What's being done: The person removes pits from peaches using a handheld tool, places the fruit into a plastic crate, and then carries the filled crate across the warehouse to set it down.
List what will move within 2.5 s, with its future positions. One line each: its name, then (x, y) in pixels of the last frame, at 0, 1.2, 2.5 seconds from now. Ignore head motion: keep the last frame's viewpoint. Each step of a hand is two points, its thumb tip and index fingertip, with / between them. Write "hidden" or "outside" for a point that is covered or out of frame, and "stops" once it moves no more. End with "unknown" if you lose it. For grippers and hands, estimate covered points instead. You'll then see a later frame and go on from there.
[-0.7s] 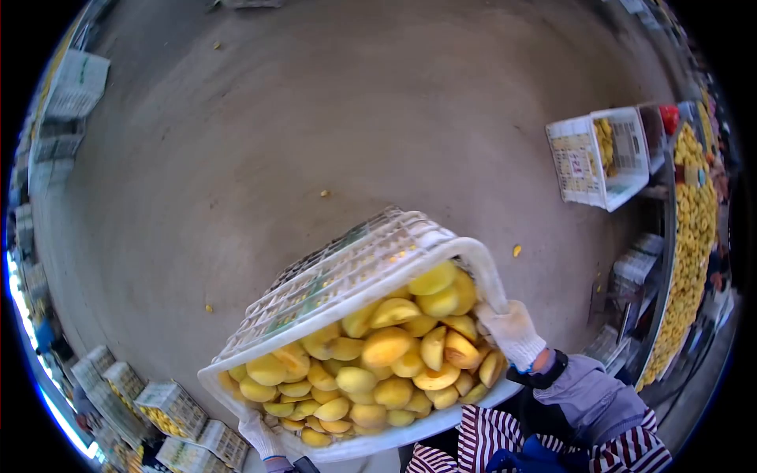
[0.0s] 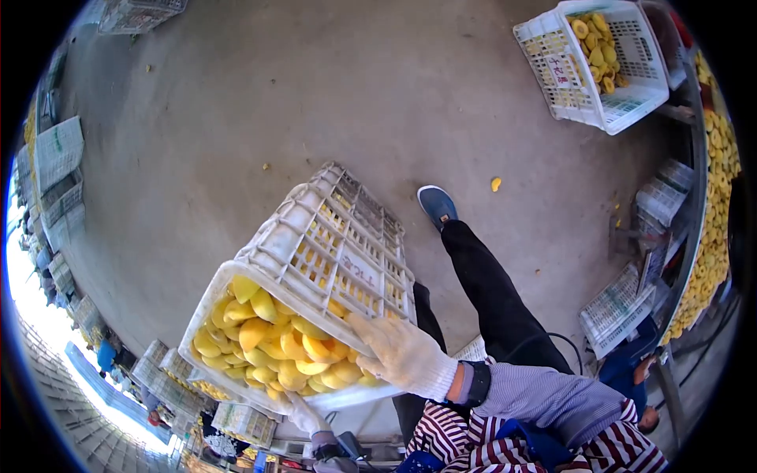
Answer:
white plastic crate full of peach halves: (302, 319) (298, 360) (356, 402)
empty white plastic crate: hidden (441, 421) (510, 388)
left hand: (285, 390)/(278, 395) (478, 396)/(476, 388) (552, 343)/(559, 344)
right hand: (361, 360)/(354, 315) (373, 322)/(371, 291) (442, 359)/(441, 341)

